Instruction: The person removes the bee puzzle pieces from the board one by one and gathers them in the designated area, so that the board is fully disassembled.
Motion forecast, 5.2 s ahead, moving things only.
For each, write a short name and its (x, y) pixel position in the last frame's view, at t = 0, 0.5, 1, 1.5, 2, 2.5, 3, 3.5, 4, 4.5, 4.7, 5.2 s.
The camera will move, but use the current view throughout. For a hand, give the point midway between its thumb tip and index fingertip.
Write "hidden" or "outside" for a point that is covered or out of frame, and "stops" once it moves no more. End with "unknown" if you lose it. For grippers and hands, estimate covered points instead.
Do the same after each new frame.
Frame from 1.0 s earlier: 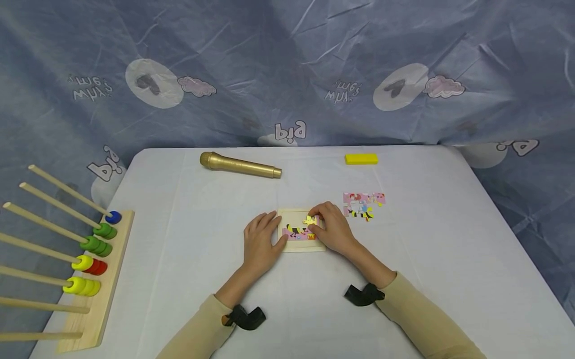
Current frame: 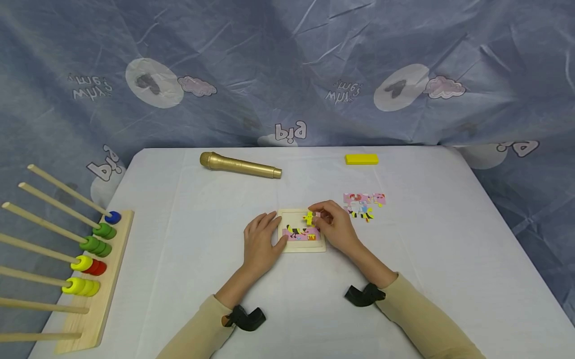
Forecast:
pink puzzle piece with yellow bee face: (312, 217) (350, 208) (388, 207) (385, 210) stops
right hand: (318, 215) (357, 202) (397, 200) (393, 204) (392, 206) (393, 207) (369, 204) (316, 218) (297, 230) stops

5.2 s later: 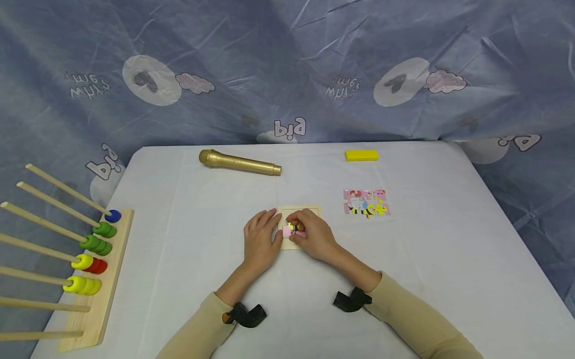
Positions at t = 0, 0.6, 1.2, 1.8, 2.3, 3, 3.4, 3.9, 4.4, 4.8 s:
pink corner puzzle piece with bee tail: (289, 230) (292, 227) (349, 219) stops
right hand: (296, 230) (301, 222) (358, 215) (363, 219) (362, 220) (349, 217) (322, 222) (301, 229) stops

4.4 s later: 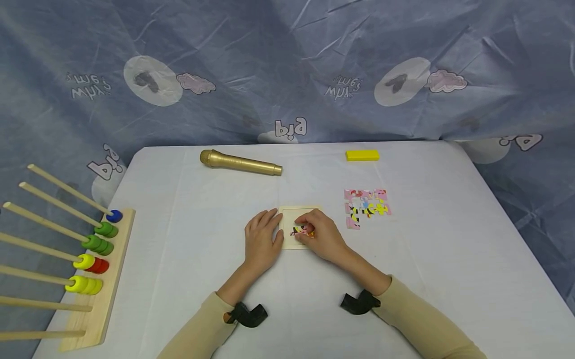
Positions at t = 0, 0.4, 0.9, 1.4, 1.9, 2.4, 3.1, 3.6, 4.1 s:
pink edge puzzle piece with bee stripes: (299, 231) (299, 232) (300, 232) (301, 229) (356, 216) (373, 219) (371, 221) stops
right hand: (303, 231) (304, 231) (304, 232) (309, 226) (365, 213) (383, 215) (381, 218) (381, 218) (375, 210)

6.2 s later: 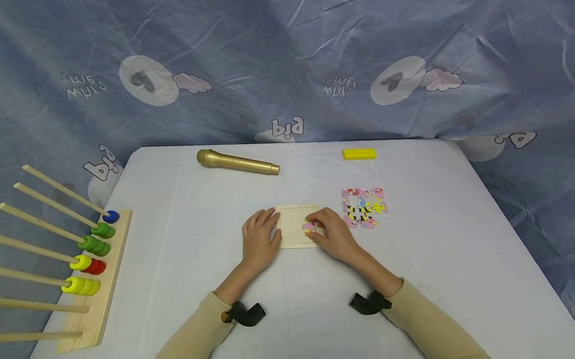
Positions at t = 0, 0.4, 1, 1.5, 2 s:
pink corner puzzle piece with orange honey pot: (310, 228) (309, 227) (315, 228) (380, 216) hidden
right hand: (314, 228) (314, 228) (321, 222) (385, 208) unknown

